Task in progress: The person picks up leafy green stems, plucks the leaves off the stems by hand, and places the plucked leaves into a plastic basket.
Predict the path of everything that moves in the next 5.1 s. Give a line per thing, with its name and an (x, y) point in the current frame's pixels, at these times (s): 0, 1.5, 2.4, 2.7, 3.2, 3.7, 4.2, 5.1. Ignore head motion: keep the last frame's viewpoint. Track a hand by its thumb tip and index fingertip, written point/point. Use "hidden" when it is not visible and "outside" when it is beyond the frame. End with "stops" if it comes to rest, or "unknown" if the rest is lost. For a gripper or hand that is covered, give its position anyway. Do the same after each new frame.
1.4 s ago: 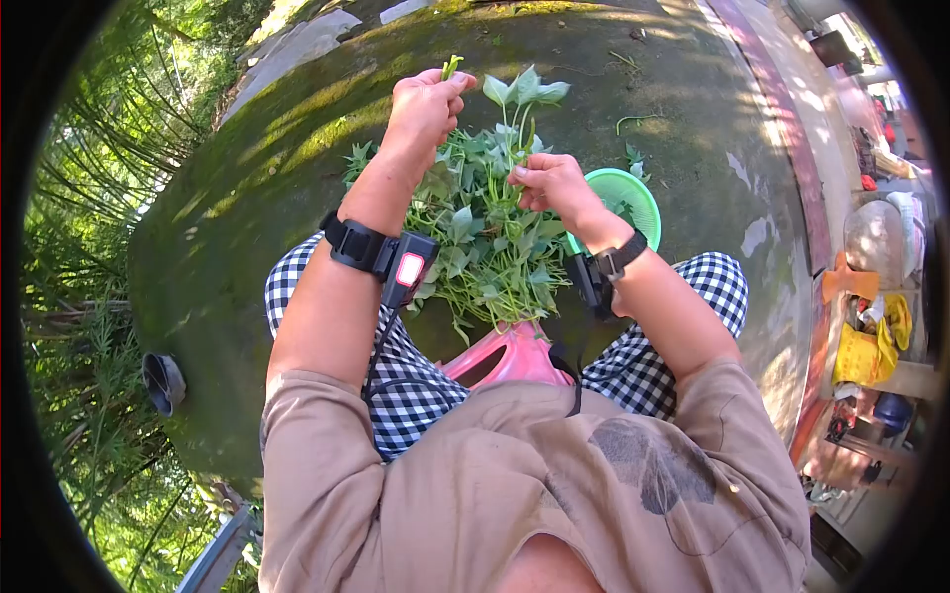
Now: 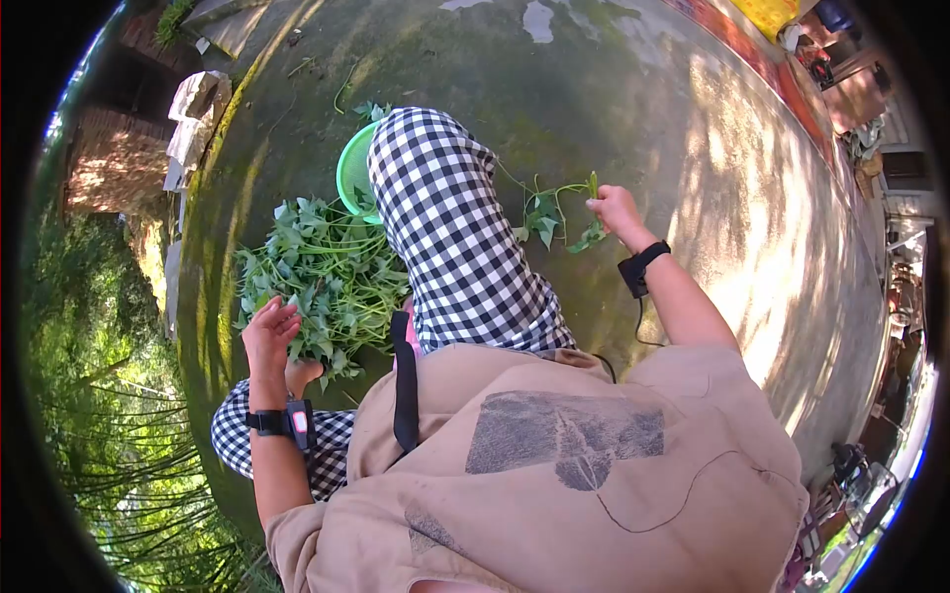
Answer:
thin vine with a few leaves: (561, 208) (540, 254) hidden hidden hidden hidden hidden hidden
long branching leafy vine: hidden hidden (325, 267) (197, 273) (170, 342) (192, 277) (228, 222) (239, 221)
left hand: (273, 306)/(279, 297) (335, 307)/(339, 307) (320, 263)/(323, 259) (196, 289)/(196, 286) (220, 350)/(201, 325) (208, 313)/(208, 300) (179, 289)/(177, 290) (239, 239)/(240, 241)
right hand: (588, 203)/(596, 208) (547, 233)/(553, 237) (331, 72)/(323, 75) (98, 332)/(91, 334) (147, 297)/(146, 284) (189, 172)/(195, 181) (224, 175)/(230, 197) (234, 201)/(226, 196)

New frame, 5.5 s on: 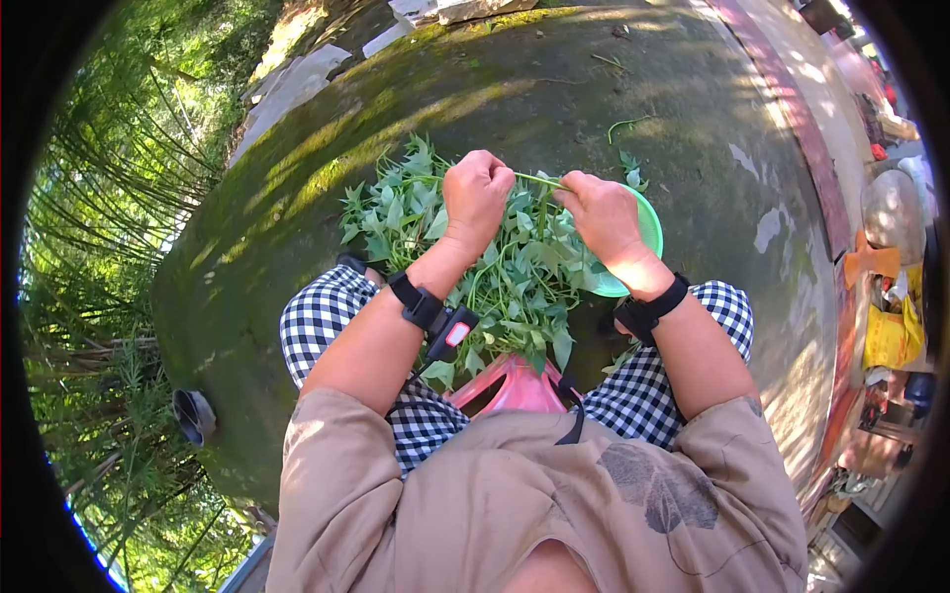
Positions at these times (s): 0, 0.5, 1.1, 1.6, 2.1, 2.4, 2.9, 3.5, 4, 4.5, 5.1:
long branching leafy vine: (546, 200) (527, 209) (535, 206) (545, 220) (534, 213) (536, 213) (544, 214) (561, 229) (557, 239) (552, 242) (527, 232)
left hand: (500, 170)/(500, 172) (485, 151)/(494, 153) (513, 196)/(504, 196) (434, 116)/(448, 115) (505, 206)/(507, 194) (512, 224)/(509, 228) (513, 228)/(515, 223) (533, 215)/(527, 213) (533, 218)/(524, 218) (515, 197)/(511, 204) (356, 105)/(369, 99)
right hand: (559, 193)/(565, 187) (538, 195)/(552, 198) (557, 196)/(575, 198) (585, 186)/(594, 193) (630, 168)/(617, 185) (616, 177)/(619, 172) (583, 200)/(583, 188) (558, 214)/(563, 207) (555, 219)/(559, 214) (543, 218)/(552, 213) (572, 234)/(575, 227)

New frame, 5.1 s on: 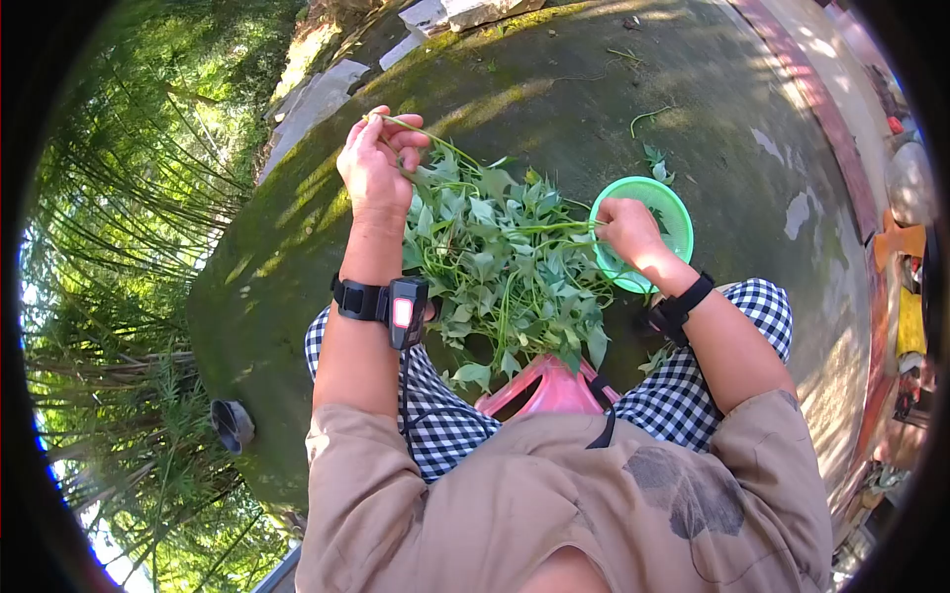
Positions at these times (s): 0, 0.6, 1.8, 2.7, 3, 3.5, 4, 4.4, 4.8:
long branching leafy vine: (552, 230) (572, 266) (572, 266) (572, 266) (572, 266) (572, 266) (572, 266) (572, 266) (530, 263)
green leaf with stalk: (453, 153) (539, 172) (533, 178) (590, 221) (646, 229) (594, 253) (649, 241) (638, 233) hidden
left hand: (373, 116)/(385, 110) (491, 133)/(510, 131) (464, 114)/(473, 119) (576, 243)/(567, 250) (544, 204)/(551, 213) (566, 184)/(573, 188) (371, 169)/(335, 158) (331, 217)/(313, 185) (426, 200)/(418, 165)
right hand: (600, 230)/(603, 223) (558, 203)/(556, 197) (582, 226)/(586, 222) (611, 190)/(611, 190) (668, 193)/(673, 187) (558, 226)/(561, 223) (672, 229)/(681, 224) (577, 266)/(579, 243) (559, 260)/(563, 236)

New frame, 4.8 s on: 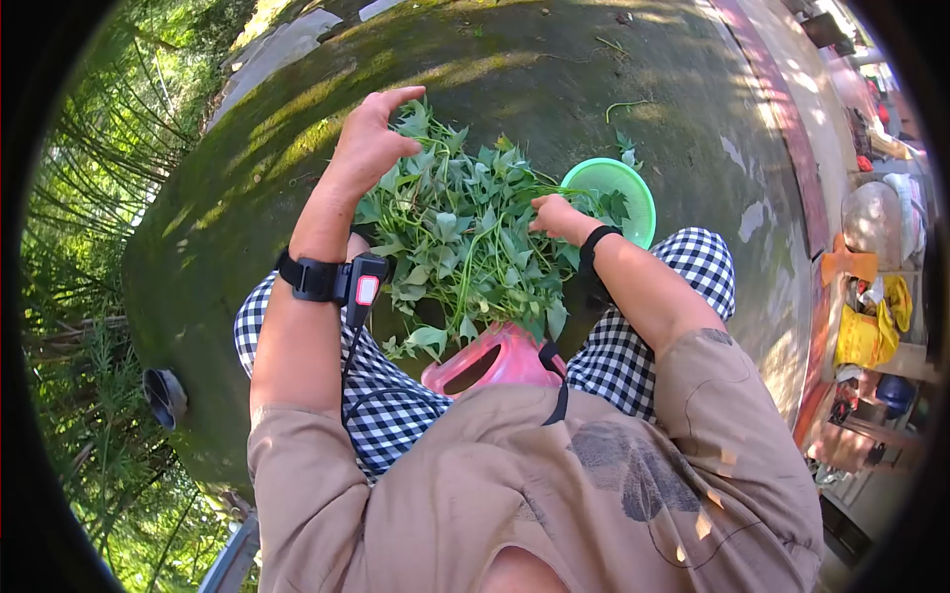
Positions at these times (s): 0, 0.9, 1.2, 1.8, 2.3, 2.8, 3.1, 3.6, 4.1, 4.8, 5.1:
long branching leafy vine: (522, 219) (594, 123) (591, 109) (626, 100) (589, 193) (595, 214) (582, 220) (566, 211) (540, 214) (493, 291) (493, 291)
green leaf with stalk: hidden hidden hidden hidden hidden hidden hidden hidden (480, 100) (561, 119) (573, 148)
left hand: (420, 139)/(416, 102) (511, 79)/(539, 107) (484, 64)/(523, 83) (440, 57)/(435, 42) (564, 185)/(565, 185) (576, 202)/(575, 207) (567, 212)/(566, 217) (543, 169)/(545, 178) (399, 46)/(408, 40) (493, 83)/(499, 79) (546, 147)/(549, 140)
right hand: (528, 227)/(532, 204) (582, 147)/(572, 137) (594, 163)/(582, 164) (643, 142)/(639, 140) (589, 189)/(591, 176) (582, 180)/(583, 174) (583, 188)/(581, 177) (568, 190)/(570, 189) (575, 216)/(575, 217) (571, 140)/(575, 138) (568, 162)/(579, 161)

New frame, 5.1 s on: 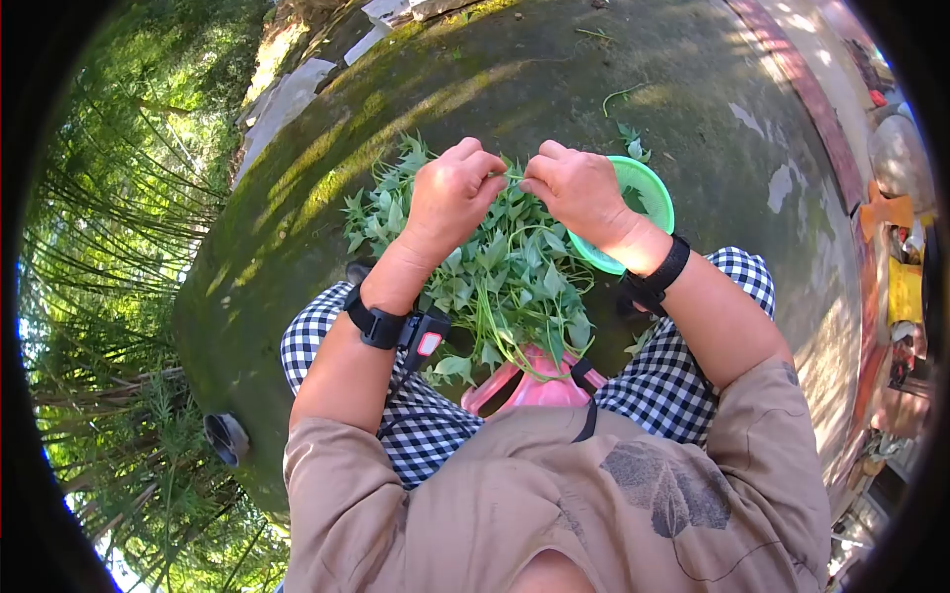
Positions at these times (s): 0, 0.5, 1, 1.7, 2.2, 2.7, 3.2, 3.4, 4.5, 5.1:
long branching leafy vine: (493, 319) (493, 319) (493, 319) (493, 319) (493, 319) (493, 319) (493, 319) (493, 319) (516, 143) (508, 164)
green leaf with stalk: (514, 176) (516, 187) (462, 167) (540, 208) (546, 189) (541, 238) (616, 218) (597, 237) hidden hidden
pale green leaf with stalk: hidden hidden hidden hidden hidden hidden hidden hidden (482, 136) (473, 175)
left hand: (497, 178)/(497, 169) (513, 166)/(513, 169) (345, 111)/(360, 107) (540, 202)/(535, 205) (526, 204)/(522, 210) (497, 161)/(508, 164) (321, 179)/(296, 163) (292, 238)/(279, 234) (438, 168)/(433, 159) (497, 190)/(500, 181)
right hand: (525, 185)/(538, 181) (518, 189)/(528, 181) (549, 208)/(558, 203) (545, 214)/(549, 203) (593, 169)/(594, 167) (526, 216)/(534, 229) (621, 224)/(630, 216) (565, 332)/(551, 317) (587, 128)/(566, 123) (553, 150)/(531, 148)

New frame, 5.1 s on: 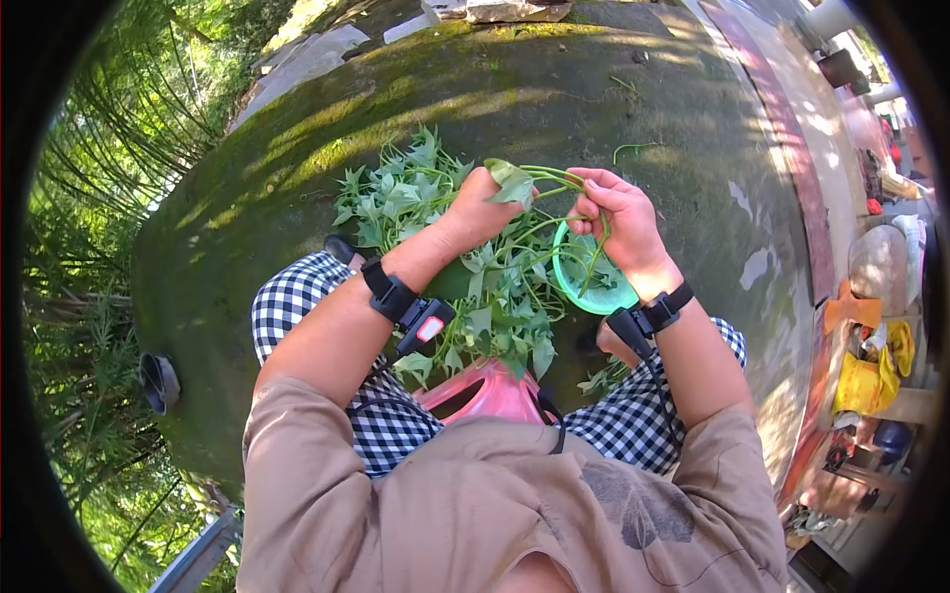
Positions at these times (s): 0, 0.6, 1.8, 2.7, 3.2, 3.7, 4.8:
long branching leafy vine: (546, 181) (546, 190) (524, 199) (457, 294) (486, 322) stops
pale green leaf with stalk: (511, 181) (494, 207) (473, 166) (447, 129) (521, 168) (547, 208) (530, 196)
left hand: (527, 202)/(531, 195) (532, 204)/(533, 202) (512, 193)/(516, 206) (312, 103)/(325, 93) (452, 110)/(468, 111) (543, 197)/(545, 187) (495, 133)/(497, 135)
right hand: (592, 181)/(572, 173) (567, 193)/(552, 185) (540, 203)/(532, 188) (490, 345)/(485, 326) (547, 194)/(552, 190) (560, 223)/(565, 219) (553, 234)/(558, 230)

